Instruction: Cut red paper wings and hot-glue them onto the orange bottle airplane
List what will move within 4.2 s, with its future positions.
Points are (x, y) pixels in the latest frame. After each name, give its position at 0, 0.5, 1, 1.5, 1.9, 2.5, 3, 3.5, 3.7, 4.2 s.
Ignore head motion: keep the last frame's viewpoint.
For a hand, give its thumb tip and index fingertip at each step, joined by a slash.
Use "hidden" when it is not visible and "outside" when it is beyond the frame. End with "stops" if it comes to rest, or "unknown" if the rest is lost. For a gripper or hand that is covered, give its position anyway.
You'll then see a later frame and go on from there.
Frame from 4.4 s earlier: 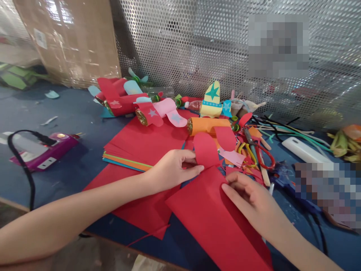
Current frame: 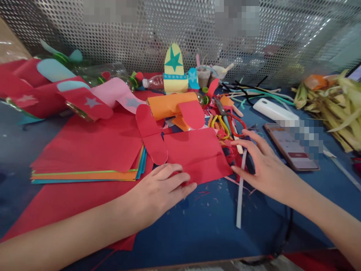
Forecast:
red paper sheet: (197, 156) (198, 156) (196, 158) (197, 158) (195, 158) (210, 146) (217, 139) (183, 216) (166, 219) (151, 228)
right hand: (234, 163)/(231, 144) (215, 196)/(204, 185) (229, 185)/(219, 186) (218, 172)/(215, 162) (215, 162)/(215, 162) (229, 140)/(224, 143) (259, 117)/(242, 119) (192, 157)/(165, 162) (186, 168)/(176, 153) (182, 175)/(172, 177)

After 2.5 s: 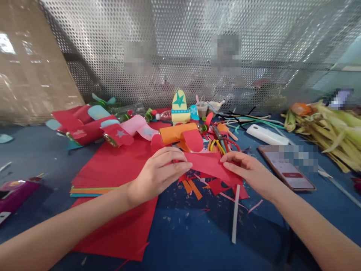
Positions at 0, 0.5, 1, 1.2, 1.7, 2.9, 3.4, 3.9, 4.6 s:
red paper sheet: (208, 166) (207, 160) (186, 217) (174, 226) (160, 240) (162, 234) (163, 231) (165, 230) (182, 220)
rounded red paper wing cutout: (158, 144) (158, 144) (158, 144) (158, 144) (158, 144) (163, 158) (163, 158) (171, 148) (175, 152)
left hand: (185, 169)/(194, 169) (189, 136)/(190, 132) (180, 170)/(188, 164) (172, 183)/(176, 162) (159, 195)/(166, 190) (156, 164)/(166, 152) (155, 167)/(164, 155) (171, 159)/(174, 163) (173, 169)/(179, 175)
right hand: (223, 161)/(220, 163) (232, 146)/(224, 146) (192, 173)/(174, 177) (189, 183)/(182, 171) (187, 192)/(179, 194) (187, 192)/(177, 195) (187, 190)/(179, 193) (190, 183)/(187, 183) (199, 175)/(192, 174)

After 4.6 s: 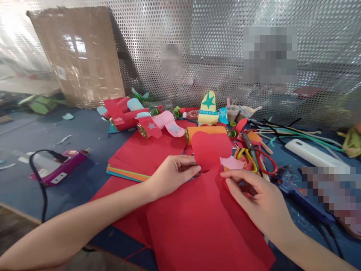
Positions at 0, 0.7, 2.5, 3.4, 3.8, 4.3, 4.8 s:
red paper sheet: (206, 224) (210, 224) hidden (287, 177) (268, 169) (281, 178) (281, 196)
left hand: (202, 168)/(206, 176) (203, 170)/(208, 168) (187, 156)/(191, 140) (278, 144)/(262, 137) (275, 154)/(272, 148) (279, 155)/(277, 153) (287, 168)/(263, 180)

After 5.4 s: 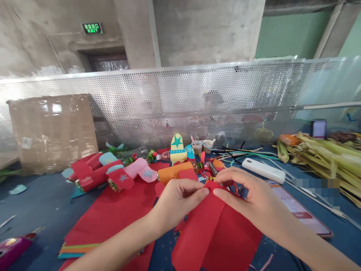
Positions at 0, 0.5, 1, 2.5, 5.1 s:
red paper sheet: (217, 230) (220, 239) (223, 241) (240, 199) (188, 148)
yellow-handled scissors: hidden (209, 181) (209, 181) hidden (221, 175)
left hand: (211, 191)/(216, 202) (214, 198)/(222, 212) (217, 198)/(219, 218) (203, 184)/(202, 197) (185, 168)/(182, 167)
right hand: (216, 186)/(215, 189) (214, 191)/(215, 195) (217, 188)/(214, 195) (237, 155)/(235, 160) (218, 179)/(219, 177)

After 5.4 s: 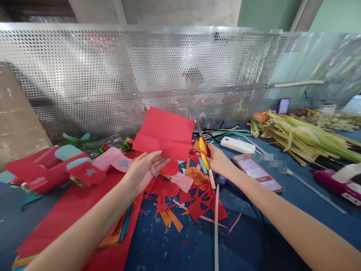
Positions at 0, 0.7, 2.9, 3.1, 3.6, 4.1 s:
red paper sheet: (165, 138) (157, 134) (189, 151) (188, 151) (190, 156) (199, 158)
yellow-handled scissors: (202, 147) (193, 152) (217, 135) (216, 141) (212, 143) (217, 144)
left hand: (161, 153)/(158, 154) (156, 150)/(151, 151) (179, 161)/(177, 165) (180, 162)/(180, 165) (176, 162)/(166, 135) (175, 178)/(186, 166)
right hand: (195, 154)/(195, 150) (202, 164)/(192, 148) (211, 129)/(205, 140) (203, 141)/(204, 142) (202, 153)/(202, 146) (205, 147)/(204, 150)

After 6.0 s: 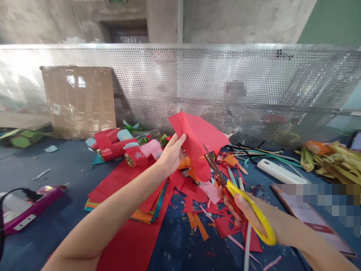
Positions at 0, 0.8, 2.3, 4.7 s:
red paper sheet: (197, 135) (204, 141) (204, 135) (207, 147)
left hand: (186, 136)/(189, 132) (192, 139)/(195, 136) (189, 136)/(193, 132) (206, 145)/(207, 143)

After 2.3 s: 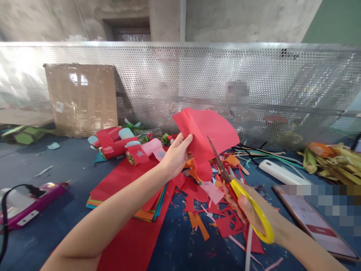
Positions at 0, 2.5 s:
red paper sheet: (206, 135) (209, 147)
left hand: (191, 136)/(196, 132) (208, 144)/(209, 143)

